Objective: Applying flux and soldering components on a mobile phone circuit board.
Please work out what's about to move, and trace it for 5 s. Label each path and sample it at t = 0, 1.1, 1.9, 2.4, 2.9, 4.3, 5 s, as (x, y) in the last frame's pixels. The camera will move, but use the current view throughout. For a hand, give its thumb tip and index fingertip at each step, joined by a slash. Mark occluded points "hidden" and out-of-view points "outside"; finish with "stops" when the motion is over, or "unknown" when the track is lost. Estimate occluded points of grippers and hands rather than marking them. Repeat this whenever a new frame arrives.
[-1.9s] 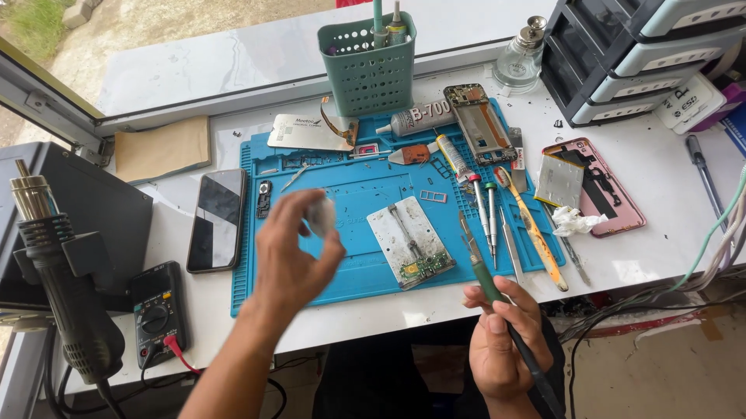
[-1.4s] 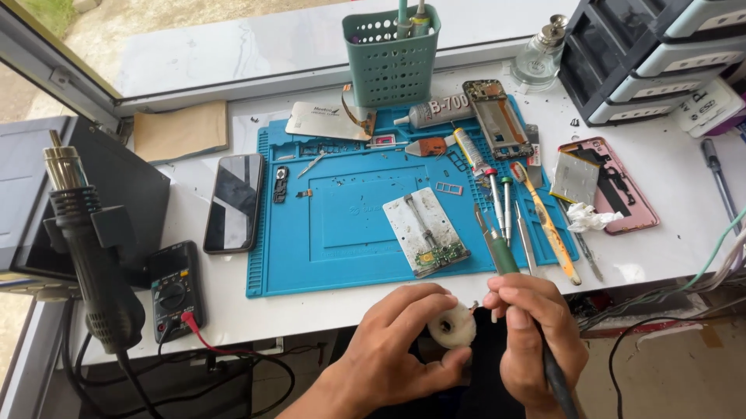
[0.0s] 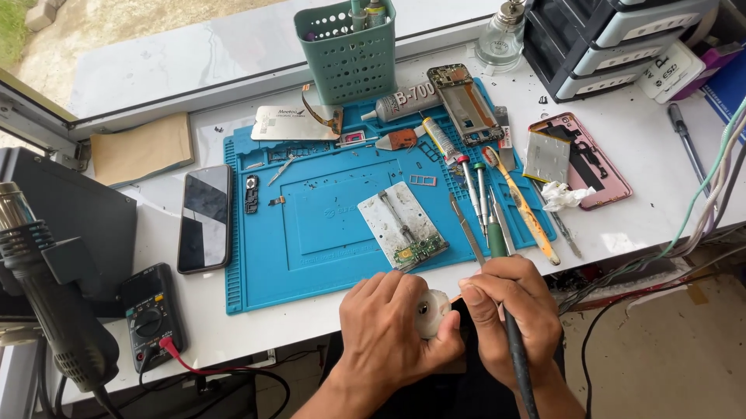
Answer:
green-and-black soldering iron: (509, 310) (506, 303) (544, 289) (582, 252) (611, 267) (588, 250) (562, 297)
white spool of desoldering wick: (431, 313) (443, 311) outside hidden hidden (347, 280) hidden
scissors with black-and-green handles: hidden hidden hidden outside hidden (499, 257) (491, 292)
left hand: (457, 311)/(418, 303) (461, 311)/(426, 309) outside outside unknown
right hand: (472, 289)/(466, 282) (473, 287)/(468, 276) (515, 288)/(502, 275) (586, 294)/(571, 266) (614, 302)/(588, 278) (528, 283)/(550, 254) (510, 335)/(546, 317)

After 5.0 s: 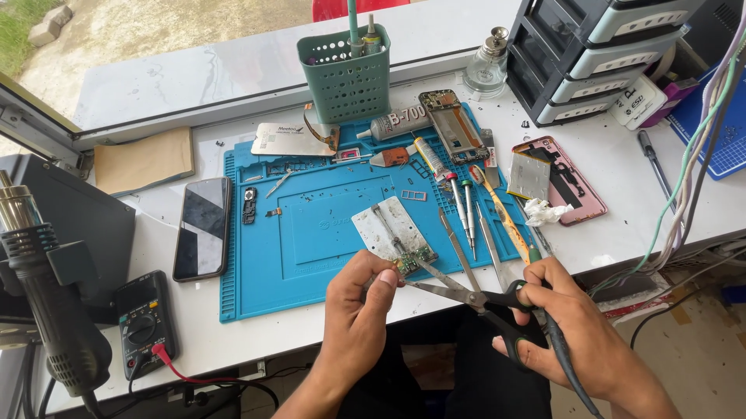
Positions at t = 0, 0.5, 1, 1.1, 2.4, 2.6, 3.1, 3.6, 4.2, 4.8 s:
green-and-black soldering iron: (544, 305) (536, 315) (540, 324) (548, 338) (576, 321) (630, 311) (661, 315) (678, 324) (664, 329) (565, 270)
scissors with black-and-green handles: (478, 300) (469, 303) (472, 314) (479, 332) (435, 327) (280, 167) (210, 42) outside hidden hidden
left hand: (391, 270)/(405, 285) (419, 287)/(433, 298) (422, 300)/(435, 313) (426, 318)/(438, 326) (392, 345)/(374, 350) (244, 222)/(239, 229) outside outside (414, 322)/(407, 289) (391, 288)/(388, 250)
right hand: (496, 342)/(530, 324) (489, 340)/(523, 330) (492, 349)/(528, 345) (499, 358)/(535, 359) (550, 349)/(526, 321) (604, 333)/(578, 321) (635, 340)/(616, 317) (646, 345)/(633, 325) (630, 325)/(619, 315) (536, 257)/(527, 239)

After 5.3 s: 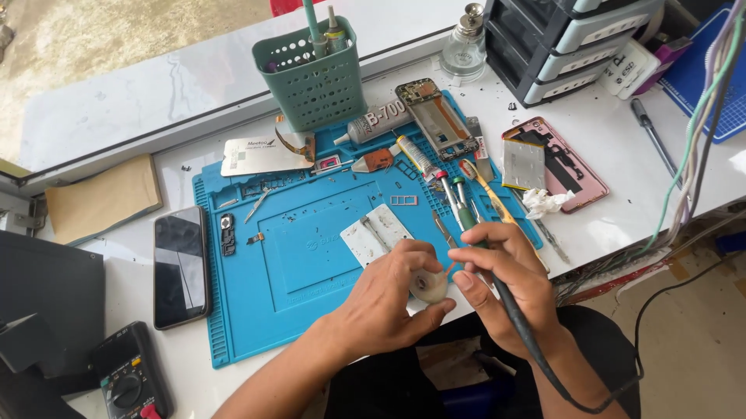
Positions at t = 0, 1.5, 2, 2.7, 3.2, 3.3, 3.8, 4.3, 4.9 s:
green-and-black soldering iron: (495, 277) (482, 296) (477, 286) (472, 287) (478, 292) (500, 299) (522, 318) (506, 329) (504, 330)
white spool of desoldering wick: (428, 284) (431, 301) hidden hidden hidden hidden (389, 296) stops
left hand: (450, 304)/(435, 267) (444, 301)/(434, 278) (416, 279)/(414, 272) (415, 276)/(412, 267) (403, 282)/(394, 274) (398, 284)/(389, 276) (397, 294)/(392, 282) stops
right hand: (460, 277)/(449, 256) (454, 283)/(445, 275) (447, 271)/(443, 266) (442, 270)/(437, 262) (455, 278)/(444, 262) (473, 283)/(465, 265) (490, 303)/(498, 301) (467, 313)/(479, 315) (463, 311)/(474, 312)

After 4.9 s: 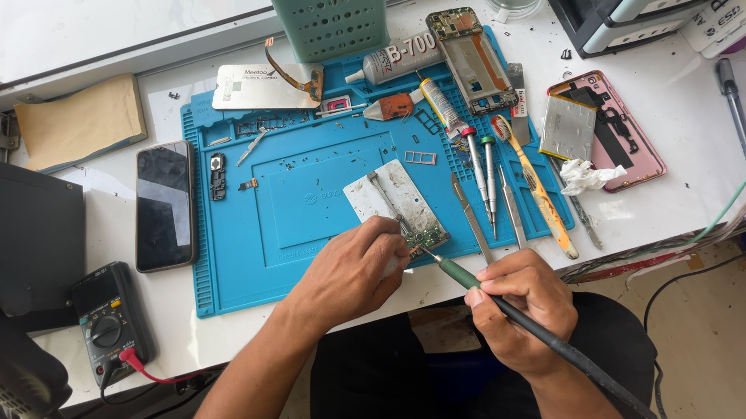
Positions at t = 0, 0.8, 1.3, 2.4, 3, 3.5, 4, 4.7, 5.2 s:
green-and-black soldering iron: (519, 317) (516, 318) (515, 318) (503, 323) (508, 324) (506, 324) (505, 324) (499, 327) (495, 329)
right hand: (475, 290)/(487, 292) (473, 292)/(487, 294) (472, 292)/(486, 294) (466, 296)/(478, 302) (467, 294)/(478, 300) (466, 294)/(478, 300) (465, 296)/(476, 302) (465, 299)/(476, 306) (463, 300)/(473, 307)

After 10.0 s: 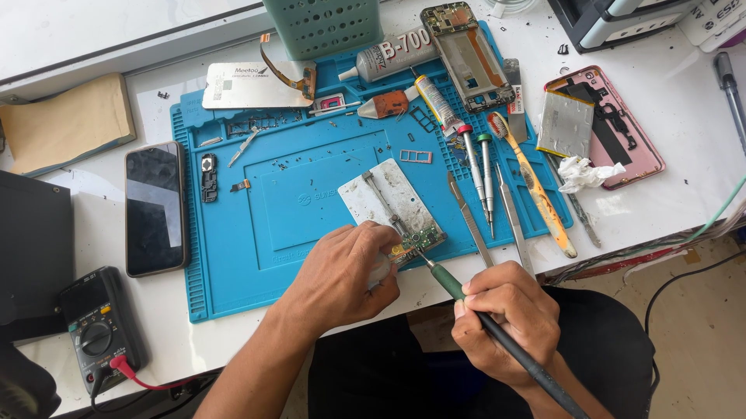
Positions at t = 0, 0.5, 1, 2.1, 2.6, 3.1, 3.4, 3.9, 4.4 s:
green-and-black soldering iron: (490, 324) (489, 324) (485, 328) (483, 328) (488, 327) (506, 326) stops
left hand: (394, 269)/(394, 244) (396, 269)/(395, 242) (396, 270)/(395, 244) (394, 272)/(393, 251) (393, 267)/(391, 249) (402, 260)/(396, 246) (407, 262)/(401, 247) stops
right hand: (460, 302)/(472, 308) (460, 303)/(473, 308) (460, 304)/(468, 310) (455, 306)/(466, 311) (461, 306)/(472, 308) (475, 302)/(488, 306) (475, 301)/(486, 307) (472, 297)/(484, 302) (467, 297)/(478, 300)

